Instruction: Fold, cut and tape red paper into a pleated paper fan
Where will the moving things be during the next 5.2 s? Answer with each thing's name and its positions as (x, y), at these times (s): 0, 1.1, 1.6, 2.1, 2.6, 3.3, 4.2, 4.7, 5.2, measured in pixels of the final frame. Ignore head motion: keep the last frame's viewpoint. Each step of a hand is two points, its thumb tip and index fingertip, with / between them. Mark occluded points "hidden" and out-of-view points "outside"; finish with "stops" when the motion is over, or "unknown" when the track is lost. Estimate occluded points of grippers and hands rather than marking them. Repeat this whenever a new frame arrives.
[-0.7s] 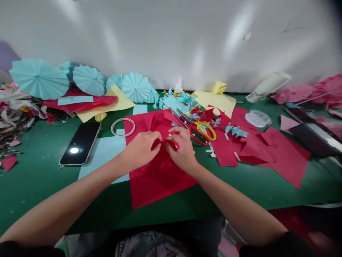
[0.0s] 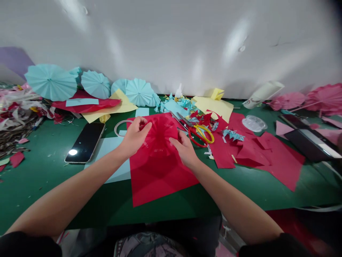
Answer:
large red pleated paper fan: (161, 137) (162, 136) (160, 139) (157, 144) (165, 128) (163, 134) (163, 149) (163, 151) (162, 153)
left hand: (150, 122)/(147, 126) (153, 120)/(151, 128) (154, 122)/(154, 127) (144, 120)/(155, 130) (160, 130)/(159, 129) (151, 126)/(146, 133) (157, 134)/(153, 139) (157, 126)/(152, 137) (156, 124)/(157, 134)
right hand: (169, 137)/(170, 134) (178, 129)/(175, 133) (173, 133)/(173, 136) unknown

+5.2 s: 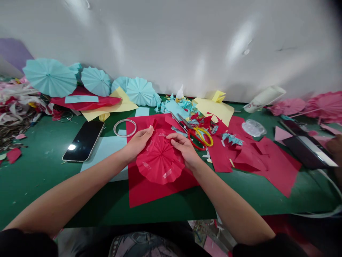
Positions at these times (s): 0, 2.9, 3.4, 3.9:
large red pleated paper fan: (160, 156) (159, 139) stops
left hand: (156, 126)/(156, 136) (160, 146)/(156, 139) (157, 139)/(153, 134) (157, 159)/(153, 139)
right hand: (170, 139)/(168, 138) (164, 147)/(162, 146) (166, 146)/(163, 147) (166, 148)/(161, 149)

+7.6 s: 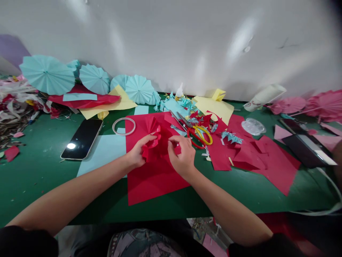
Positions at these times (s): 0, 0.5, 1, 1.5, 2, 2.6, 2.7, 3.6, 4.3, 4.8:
large red pleated paper fan: hidden (158, 148) (161, 149) (164, 139) (164, 134) (165, 133) (165, 133) (162, 150) (166, 146) (166, 141)
right hand: (171, 142)/(168, 141) (164, 141)/(170, 128) (165, 142)/(164, 137) (169, 136)/(170, 131) (168, 139)/(168, 134) (168, 137)/(169, 132) (168, 137)/(168, 132) (172, 134)/(172, 132) (180, 139)/(180, 143) (184, 133)/(187, 129)

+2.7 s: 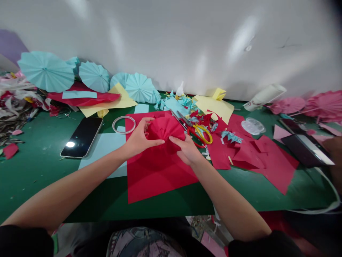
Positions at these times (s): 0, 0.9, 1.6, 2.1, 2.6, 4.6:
large red pleated paper fan: (165, 132) (162, 148) (166, 144) (166, 140) (174, 141) (180, 153)
small red pleated paper fan: (153, 121) (153, 121) (153, 121) (157, 122) (155, 137) (154, 147)
left hand: (164, 141)/(155, 121) (159, 133)/(155, 134) (150, 128)/(153, 125) (158, 127)/(152, 114) (158, 138)/(162, 135) (146, 145)/(148, 149)
right hand: (169, 136)/(169, 130) (172, 133)/(173, 131) (181, 138)/(181, 142) (185, 132)/(187, 128) (191, 132)/(189, 126) (189, 139)/(185, 127)

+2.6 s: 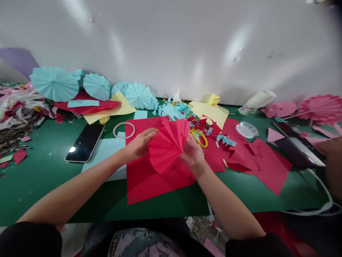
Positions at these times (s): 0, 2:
large red pleated paper fan: (169, 146) (175, 156)
small red pleated paper fan: (152, 141) (152, 151)
left hand: (155, 142)/(159, 140) (144, 150)/(146, 153)

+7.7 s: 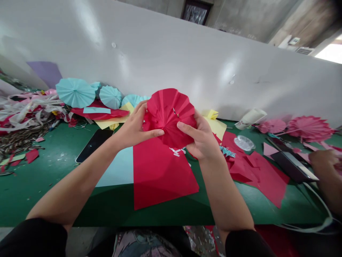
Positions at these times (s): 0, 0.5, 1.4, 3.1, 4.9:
large red pleated paper fan: (170, 118) (173, 124) (167, 125) (162, 153) (153, 159)
left hand: (164, 132)/(158, 108) (154, 140)/(158, 137) (170, 137)/(160, 104) unknown
right hand: (177, 120)/(179, 109) (177, 120)/(180, 112) (168, 128)/(169, 115) (169, 149)/(170, 138) (159, 151)/(161, 146)

